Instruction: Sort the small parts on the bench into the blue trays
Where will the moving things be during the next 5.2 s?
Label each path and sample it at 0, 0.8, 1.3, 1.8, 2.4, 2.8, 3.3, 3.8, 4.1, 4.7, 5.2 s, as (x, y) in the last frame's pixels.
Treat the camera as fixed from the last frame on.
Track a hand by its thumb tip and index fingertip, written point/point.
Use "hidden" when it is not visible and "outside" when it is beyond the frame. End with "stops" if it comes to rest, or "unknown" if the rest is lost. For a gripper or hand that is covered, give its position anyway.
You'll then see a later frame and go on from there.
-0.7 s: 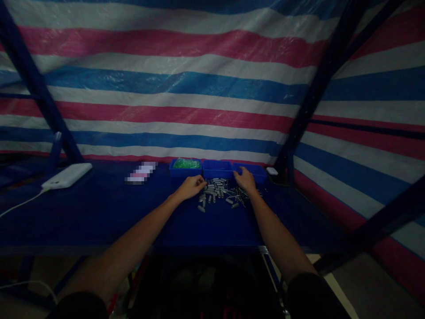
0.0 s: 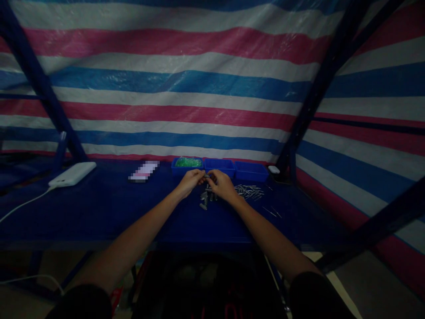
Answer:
small grey sleeve: (207, 176) (221, 168) (229, 166) hidden hidden hidden hidden hidden hidden hidden hidden
small grey sleeve: hidden hidden hidden hidden (210, 174) (213, 174) (230, 165) hidden hidden hidden hidden
small grey sleeve: hidden hidden hidden hidden hidden hidden hidden (205, 182) (210, 174) (228, 167) hidden
left hand: (206, 172)/(204, 177) (202, 179)/(206, 176) (206, 183)/(204, 178) (206, 179)/(203, 177) (211, 172)/(209, 181) (213, 175)/(211, 176) (205, 182)/(205, 182) (203, 183)/(202, 183) (209, 173)/(209, 178) (204, 186)/(208, 187) (207, 186)/(207, 187)
right hand: (208, 179)/(207, 176) (223, 170)/(224, 171) (231, 169)/(232, 168) (229, 168)/(231, 167) (213, 178)/(212, 173) (214, 173)/(214, 177) (230, 167)/(231, 166) (227, 170)/(228, 167) (213, 178)/(210, 171) (228, 167)/(230, 168) (222, 172)/(223, 167)

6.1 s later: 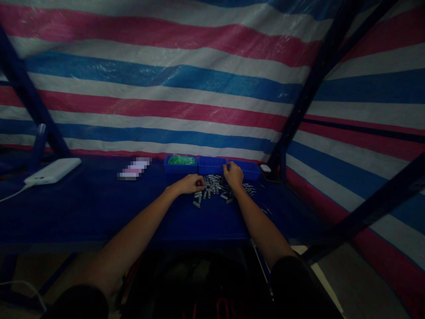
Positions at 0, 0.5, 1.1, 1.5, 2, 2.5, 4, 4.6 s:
small grey sleeve: hidden hidden (201, 175) (205, 173) (208, 171) (225, 165) hidden hidden
small grey sleeve: hidden hidden hidden hidden hidden hidden (204, 173) (222, 165)
left hand: (203, 188)/(204, 187) (204, 177)/(202, 185) (200, 169)/(199, 180) (204, 177)/(205, 171) (204, 180)/(206, 181) (203, 187)/(201, 186) (203, 171)/(203, 177) (204, 185)/(203, 182)
right hand: (225, 165)/(226, 165) (225, 166)/(227, 167) (201, 179)/(198, 174) (207, 171)/(207, 176) (210, 171)/(210, 172) (226, 167)/(228, 167) (206, 173)/(206, 174) (222, 167)/(224, 166)

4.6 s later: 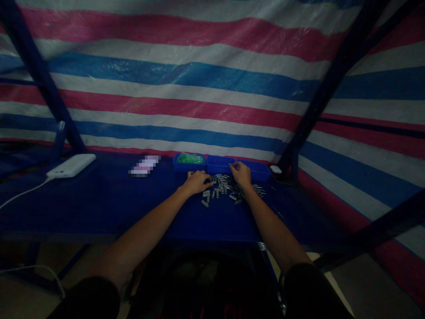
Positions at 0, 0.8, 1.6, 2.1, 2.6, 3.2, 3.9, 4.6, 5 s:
small grey sleeve: hidden (213, 172) (213, 170) (215, 168) (232, 162) hidden hidden hidden hidden
small grey sleeve: hidden hidden hidden hidden hidden (206, 184) (211, 169) (234, 164) hidden
small grey sleeve: hidden hidden hidden hidden (206, 195) (206, 195) (206, 195) (207, 193) (206, 185)
left hand: (213, 185)/(211, 182) (212, 169)/(211, 178) (212, 170)/(212, 173) (214, 171)/(215, 169) (207, 188)/(206, 185) (206, 189)/(203, 184) (211, 172)/(211, 167) (207, 195)/(208, 191) (204, 187)/(205, 186)
right hand: (231, 167)/(232, 166) (216, 176)/(215, 172) (215, 172)/(214, 172) (217, 169)/(216, 174) (230, 163)/(231, 163) (219, 168)/(219, 169) (215, 170)/(212, 172) (233, 164)/(235, 164) (228, 166)/(230, 166)

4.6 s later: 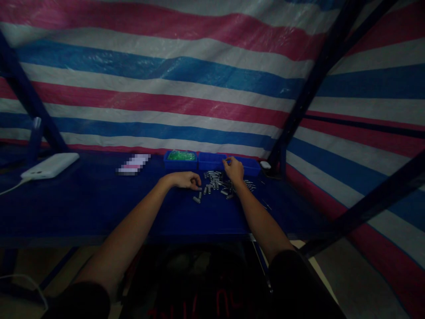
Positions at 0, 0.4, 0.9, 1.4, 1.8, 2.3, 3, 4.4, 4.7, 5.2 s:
small grey sleeve: (199, 189) (198, 182) (200, 169) (201, 167) (223, 160) hidden hidden hidden hidden hidden
left hand: (199, 191)/(200, 187) (196, 183)/(197, 182) (200, 167)/(199, 174) (200, 166)/(199, 172) (203, 177)/(207, 173) (202, 180)/(201, 179) (201, 168)/(203, 161) (232, 179)/(225, 173) (228, 181)/(221, 179) (214, 181)/(214, 182)
right hand: (224, 160)/(226, 161) (220, 162)/(222, 162) (202, 172)/(201, 170) (202, 172)/(201, 168) (223, 161)/(224, 160) (220, 163)/(222, 160) (205, 175)/(204, 173) (266, 168)/(265, 171) (250, 174)/(257, 178) (234, 179)/(235, 179)

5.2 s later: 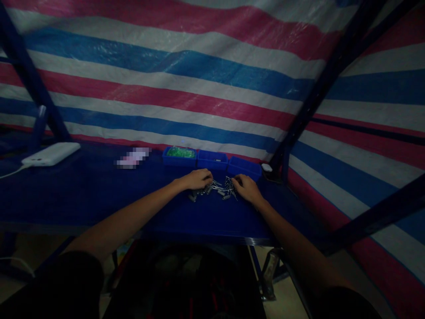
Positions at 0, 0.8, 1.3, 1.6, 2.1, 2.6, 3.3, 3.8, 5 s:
small grey sleeve: hidden hidden hidden hidden hidden (196, 179) (202, 168) (202, 167) hidden
left hand: (212, 180)/(212, 182) (191, 175)/(197, 172) (200, 171)/(203, 164) (201, 169)/(205, 168) (203, 167)/(205, 168) (195, 178)/(196, 179) (200, 166)/(201, 169) (200, 166)/(200, 170) (196, 172)/(195, 176)
right hand: (232, 180)/(233, 181) (236, 165)/(238, 166) (206, 177)/(204, 172) (206, 176)/(206, 175) (208, 169)/(208, 169) (213, 167)/(214, 164) (204, 169)/(205, 174) (204, 167)/(205, 168) (203, 173)/(202, 168)

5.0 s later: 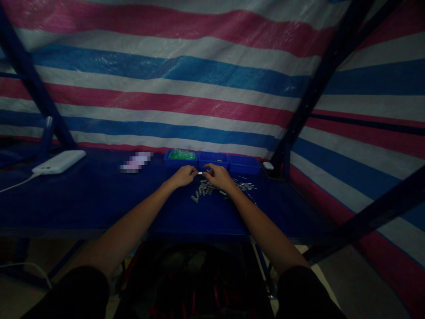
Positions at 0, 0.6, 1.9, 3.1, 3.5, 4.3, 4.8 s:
left hand: (197, 173)/(197, 176) (203, 171)/(204, 169) (199, 168)/(198, 176) (202, 167)/(202, 172) (205, 170)/(204, 168) (206, 183)/(204, 182) (199, 181)/(205, 182)
right hand: (204, 174)/(203, 169) (206, 167)/(206, 172) (205, 176)/(204, 170) (205, 172)/(205, 167) (206, 168)/(207, 173) (253, 159)/(257, 160) (273, 168)/(276, 171)

